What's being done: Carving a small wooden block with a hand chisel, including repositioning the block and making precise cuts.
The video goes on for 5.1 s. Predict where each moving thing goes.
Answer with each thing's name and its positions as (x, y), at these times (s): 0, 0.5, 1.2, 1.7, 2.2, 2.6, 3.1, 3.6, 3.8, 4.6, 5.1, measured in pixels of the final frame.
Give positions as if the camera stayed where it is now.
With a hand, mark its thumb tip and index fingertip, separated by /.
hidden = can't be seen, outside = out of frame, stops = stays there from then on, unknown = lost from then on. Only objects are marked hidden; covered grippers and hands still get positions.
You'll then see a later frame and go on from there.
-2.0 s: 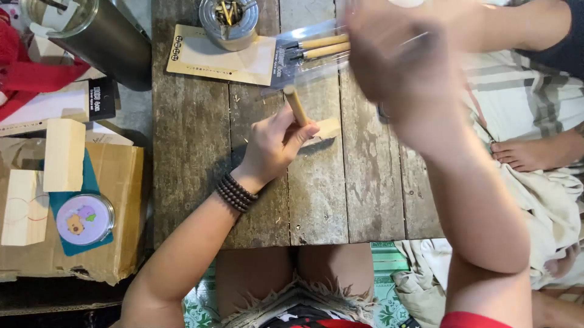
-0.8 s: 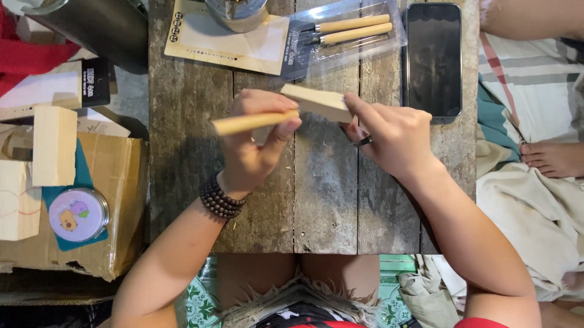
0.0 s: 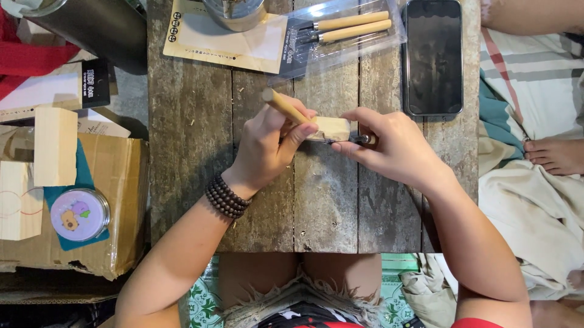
small wooden block: (322, 128) (324, 126) (322, 125) (322, 124) (322, 123) (321, 123) (317, 118) (325, 120) (325, 121) (335, 127) (335, 127)
wooden-handled carving chisel: (294, 113) (301, 124) (299, 127) (294, 126) (293, 127) (298, 134) (287, 123) (298, 132) (299, 124) (306, 118) (322, 110)
wooden-handled flat-blade chisel: (363, 139) (366, 136) (366, 136) (366, 137) (366, 135) (366, 135) (366, 133) (366, 133) (366, 132) (460, 50) (368, 11)
left hand: (313, 123)/(304, 115) (317, 131)/(305, 133) (312, 130)/(299, 138) (309, 131)/(298, 137) (312, 129)/(301, 134) (308, 133)/(298, 135) (302, 126)/(294, 128) (318, 135)/(312, 132) (316, 130)/(310, 130) (324, 130)/(314, 119) (335, 129)/(327, 103)
right hand: (339, 146)/(340, 121) (343, 143)/(342, 117) (340, 143)/(341, 115) (341, 143)/(342, 115) (341, 141)/(343, 114) (340, 139)/(342, 112) (340, 138)/(343, 112) (338, 139)/(339, 111) (338, 140)/(338, 113) (387, 24)/(432, 80) (332, 29)/(334, 25)

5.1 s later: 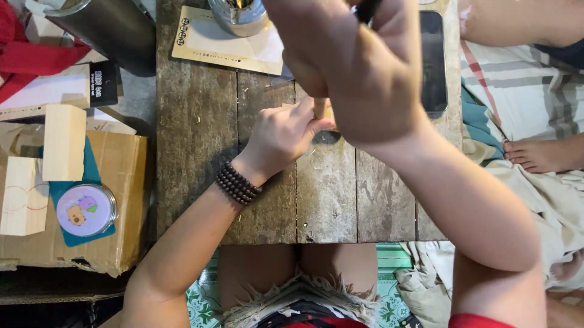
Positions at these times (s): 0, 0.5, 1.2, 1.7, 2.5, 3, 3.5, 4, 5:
wooden-handled carving chisel: (319, 108) (317, 104) (314, 107) (317, 107) (324, 106) (323, 103) (321, 96) (325, 97) (316, 123)
wooden-handled flat-blade chisel: (363, 13) (325, 79) (334, 86) hidden hidden hidden hidden (338, 69) (367, 125)
left hand: (331, 125)/(324, 101) (328, 122)/(321, 102) (325, 122)/(324, 101) (326, 120)/(322, 103) (330, 121)/(323, 102) (331, 117)/(325, 103) (330, 114)/(325, 101) (334, 117)/(318, 110) (312, 122)/(313, 123)
right hand: (334, 28)/(334, 25) (335, 51)/(319, 75) (348, 23)/(357, 66) (321, 9)/(339, 67) (286, 53)/(292, 65) (360, 43)/(359, 56) (355, 30)/(351, 50) (329, 45)/(348, 62) (343, 126)/(332, 102)

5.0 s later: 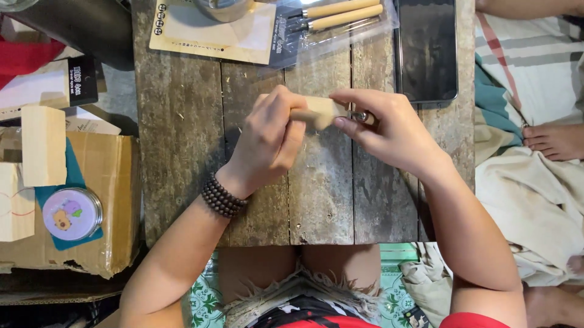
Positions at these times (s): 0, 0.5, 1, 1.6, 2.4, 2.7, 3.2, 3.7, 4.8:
small wooden block: (318, 106) (311, 103) (308, 97) (313, 123) (325, 112) (327, 110) stops
wooden-handled carving chisel: (306, 116) (313, 122) (312, 110) (278, 101) (308, 120) (313, 117) (314, 104) hidden (316, 115)
wooden-handled flat-blade chisel: (364, 117) (364, 121) (357, 122) (359, 118) (356, 112) (357, 110) (406, 106) hidden hidden
left hand: (301, 115)/(303, 116) (311, 119)/(306, 119) (306, 118)/(305, 116) (294, 116)/(311, 113) (333, 129)/(323, 129) (335, 126)/(322, 126) (333, 129)/(324, 113) (329, 122)/(316, 123) (327, 122)/(316, 128)
right hand: (337, 118)/(325, 91) (337, 125)/(328, 95) (327, 120)/(332, 106) (339, 115)/(329, 91) (338, 111)/(326, 92) (338, 110)/(325, 93) (410, 6)/(445, 50) outside outside

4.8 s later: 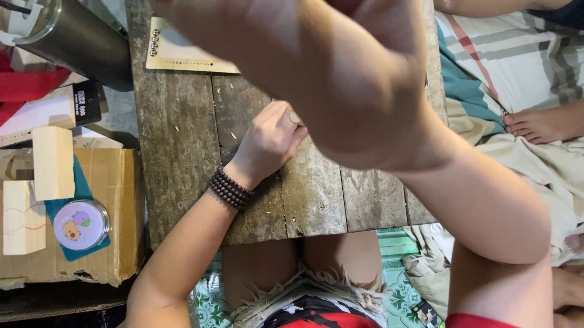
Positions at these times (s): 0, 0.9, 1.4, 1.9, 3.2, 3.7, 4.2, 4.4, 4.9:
wooden-handled carving chisel: (295, 117) hidden hidden (290, 110) (283, 105) stops
wooden-handled flat-blade chisel: hidden (335, 2) (297, 62) (398, 9) (339, 121) (379, 81) (347, 98) (350, 74) (264, 21)
left hand: (306, 123)/(296, 129) (307, 124)/(301, 121) (284, 120)/(285, 120) (309, 125)/(299, 121) (299, 115)/(292, 115) (301, 117)/(295, 115) (302, 116)/(296, 111) (302, 113)/(293, 112) (286, 117)/(285, 120)
right hand: outside (286, 40)/(335, 87) (199, 67)/(278, 109) (327, 27)/(309, 35) (316, 124)/(307, 99) (333, 76)/(348, 95) (316, 111)/(316, 100) (316, 70)/(324, 86) outside/(248, 65)

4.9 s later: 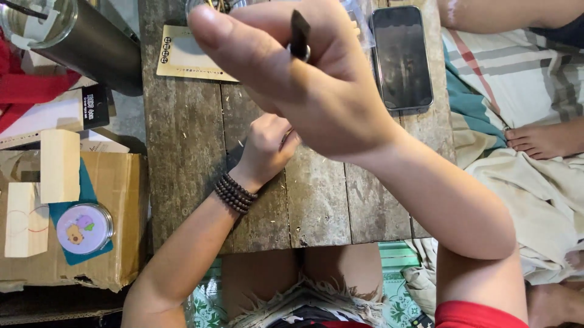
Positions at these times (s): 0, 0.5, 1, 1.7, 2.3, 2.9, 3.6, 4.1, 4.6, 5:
wooden-handled carving chisel: (298, 115) (299, 116) hidden hidden (300, 114) hidden hidden (314, 117) (306, 116) (283, 112)
wooden-handled flat-blade chisel: (299, 46) (365, 11) (330, 48) (371, 21) (371, 18) (313, 40) hidden hidden (350, 35) (344, 122)
left hand: (295, 127)/(295, 130) (315, 127)/(311, 120) (294, 132)/(283, 145) (317, 125)/(313, 119) (319, 128)/(313, 122) (305, 125)/(301, 131) (308, 124)/(309, 123) (319, 123)/(308, 120) (320, 123)/(309, 122) (302, 117)/(303, 118)
right hand: (209, 24)/(278, 84) (297, 19)/(282, 20) (307, 35)/(277, 28) (314, 26)/(282, 14) (294, 14)/(341, 53) (244, 41)/(214, 8) unknown

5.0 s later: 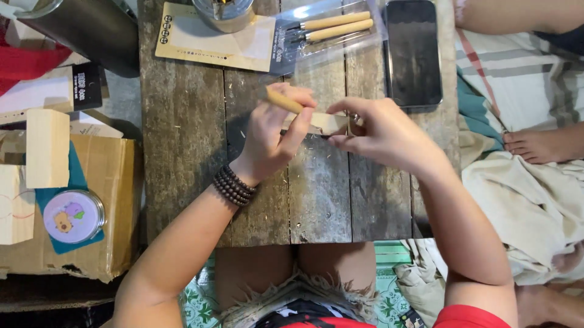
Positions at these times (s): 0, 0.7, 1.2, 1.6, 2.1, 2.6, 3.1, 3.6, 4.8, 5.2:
small wooden block: (319, 123) (314, 105) (311, 99) (312, 104) (313, 120) (317, 113) (319, 114) (331, 113) stops
wooden-handled carving chisel: (291, 105) (304, 129) (313, 130) (297, 113) (273, 79) (295, 104) (298, 114) (305, 114) (312, 112) (317, 114)
wooden-handled flat-blade chisel: (354, 118) (352, 136) (346, 145) (340, 134) (343, 129) (345, 128) (348, 127) (392, 71) (396, 23) hidden
left hand: (311, 111)/(312, 112) (316, 119)/(313, 121) (311, 115)/(308, 120) (308, 119)/(307, 123) (286, 102)/(292, 97) (317, 120)/(310, 109) (315, 126)/(309, 117) (321, 124)/(308, 121) (326, 123)/(311, 112) (331, 124)/(315, 109)
right hand: (336, 137)/(331, 116) (322, 138)/(333, 117) (324, 130)/(330, 112) (326, 127)/(330, 102) (338, 135)/(332, 97) (343, 134)/(334, 102) (332, 128)/(332, 102) (350, 69)/(373, 92) (352, 32)/(329, 54) (357, 42)/(379, 64)

